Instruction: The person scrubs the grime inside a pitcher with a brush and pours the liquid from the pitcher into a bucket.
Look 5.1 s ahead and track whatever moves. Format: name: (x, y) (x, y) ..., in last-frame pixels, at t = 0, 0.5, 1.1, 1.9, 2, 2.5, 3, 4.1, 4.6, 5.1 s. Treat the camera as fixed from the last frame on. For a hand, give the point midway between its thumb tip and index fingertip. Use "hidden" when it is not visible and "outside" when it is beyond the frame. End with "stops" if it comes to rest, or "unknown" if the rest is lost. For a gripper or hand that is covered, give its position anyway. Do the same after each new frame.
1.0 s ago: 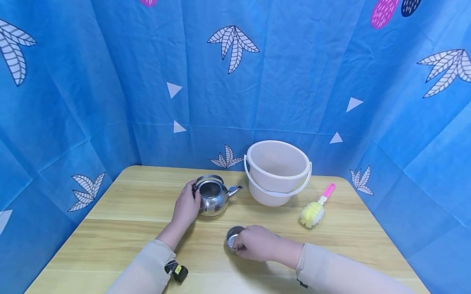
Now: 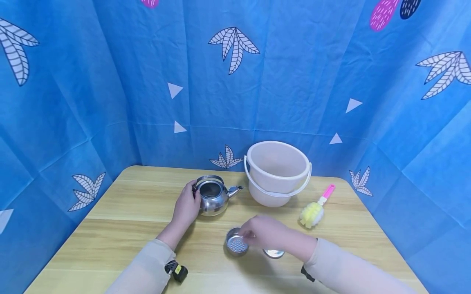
right hand: (239, 242) (250, 231) (271, 218) (306, 202) (308, 201) (316, 194) (318, 197) unknown

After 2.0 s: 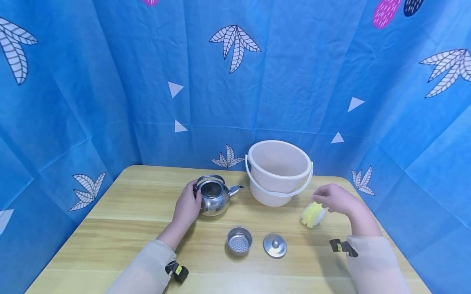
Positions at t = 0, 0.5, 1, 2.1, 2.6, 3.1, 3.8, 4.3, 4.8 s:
right hand: (310, 200) (317, 193) (320, 197) unknown

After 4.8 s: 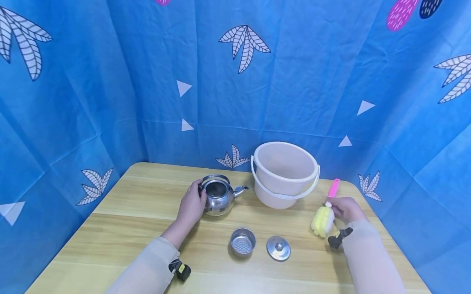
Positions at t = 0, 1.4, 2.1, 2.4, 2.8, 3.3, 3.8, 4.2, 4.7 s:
yellow sponge brush with pink handle: (327, 207) (335, 185) (335, 176) (329, 172) (316, 172) (301, 171) (286, 170) (276, 168) (262, 164)
right hand: (324, 204) (333, 177) (333, 167) (327, 165) (313, 164) (297, 164) (282, 163) (272, 161) (257, 158)

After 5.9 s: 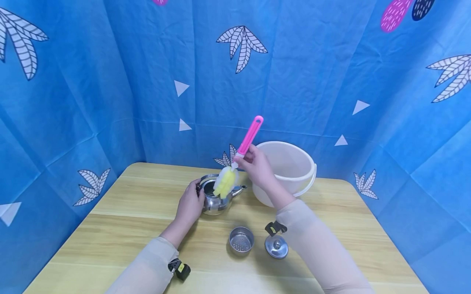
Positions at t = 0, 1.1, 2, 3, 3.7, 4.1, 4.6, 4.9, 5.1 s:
yellow sponge brush with pink handle: (237, 160) (228, 164) (222, 168) (219, 170) (217, 172) stops
right hand: (233, 156) (222, 160) (215, 166) (213, 168) (210, 169) (209, 171) stops

